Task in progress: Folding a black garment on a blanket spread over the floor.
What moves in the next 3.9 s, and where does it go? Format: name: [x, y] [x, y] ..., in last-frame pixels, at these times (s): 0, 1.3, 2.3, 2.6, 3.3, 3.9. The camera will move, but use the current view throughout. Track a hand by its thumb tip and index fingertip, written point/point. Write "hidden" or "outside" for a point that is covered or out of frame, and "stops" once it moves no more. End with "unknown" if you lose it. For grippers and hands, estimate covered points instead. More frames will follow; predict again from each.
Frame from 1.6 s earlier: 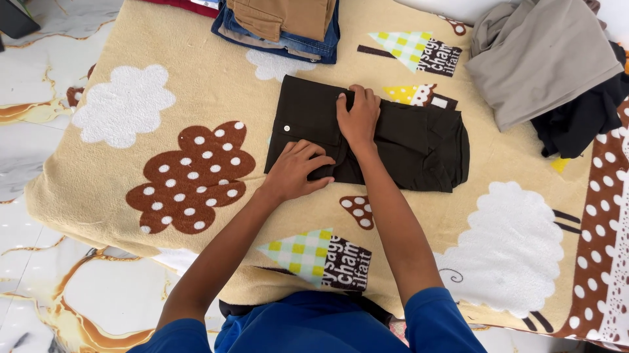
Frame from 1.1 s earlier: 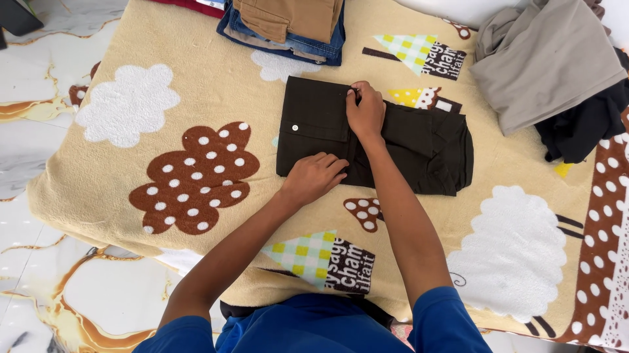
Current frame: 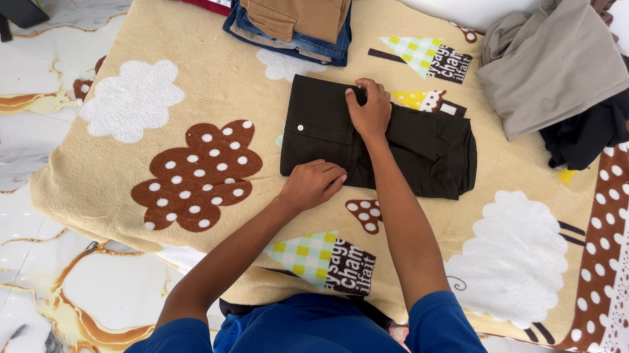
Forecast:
left hand: [343, 178]/[342, 174] [283, 176]/[284, 166] [304, 120]/[285, 98] [310, 126]/[299, 118] [316, 139]/[311, 121] [347, 167]/[350, 155]
right hand: [354, 87]/[357, 85] [292, 183]/[304, 134] [313, 164]/[322, 135] [335, 145]/[353, 118] [351, 117]/[368, 99] [352, 99]/[361, 96]

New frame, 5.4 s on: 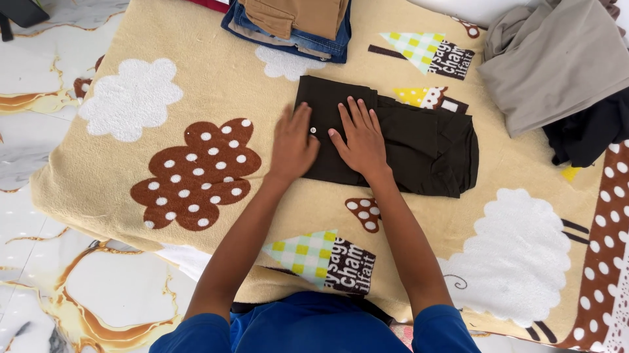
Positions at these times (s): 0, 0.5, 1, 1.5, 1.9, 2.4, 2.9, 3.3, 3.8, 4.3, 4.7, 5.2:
black buttoned shirt: [383, 137] [382, 139] [381, 137] [382, 138] [381, 139] [382, 138] [383, 138] [385, 136] [437, 139] [438, 149] stops
left hand: [312, 136]/[304, 107] [307, 116]/[298, 110] [302, 113]/[294, 109] [308, 76]/[296, 80] [308, 95]/[307, 90] [297, 134]/[299, 106] [297, 184]/[292, 111] [312, 114]/[298, 112] [442, 115]/[430, 83] [447, 164]/[462, 136] [451, 174]/[457, 131] [455, 175]/[457, 130]
right hand: [332, 130]/[342, 104] [333, 131]/[343, 106] [330, 135]/[349, 104] [330, 135]/[349, 105] [330, 134]/[349, 105] [329, 135]/[347, 105] [330, 135]/[348, 105] [346, 129]/[356, 110] [462, 112]/[437, 94] [472, 155]/[471, 143] [467, 156]/[489, 132] [473, 136]/[487, 131]

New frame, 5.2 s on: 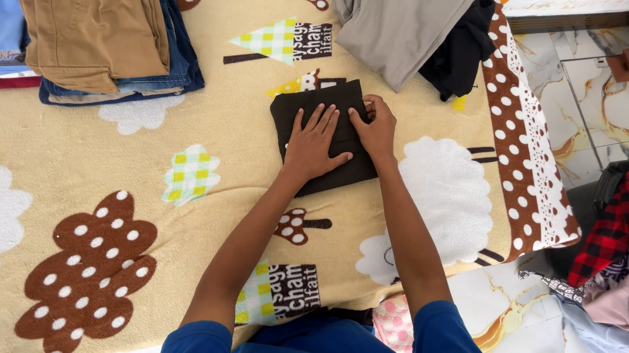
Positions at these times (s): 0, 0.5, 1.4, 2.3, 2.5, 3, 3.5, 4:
left hand: [350, 155]/[333, 111] [351, 154]/[333, 110] [346, 156]/[331, 110] [283, 110]/[276, 100] [282, 109]/[275, 99] [282, 109]/[275, 100] [300, 138]/[299, 115] [315, 198]/[296, 141]
right hand: [351, 110]/[362, 100] [375, 98]/[372, 104] [330, 123]/[331, 99] [332, 118]/[334, 104] [326, 113]/[328, 109] [391, 101]/[389, 106] [330, 139]/[332, 119] [340, 153]/[355, 119]

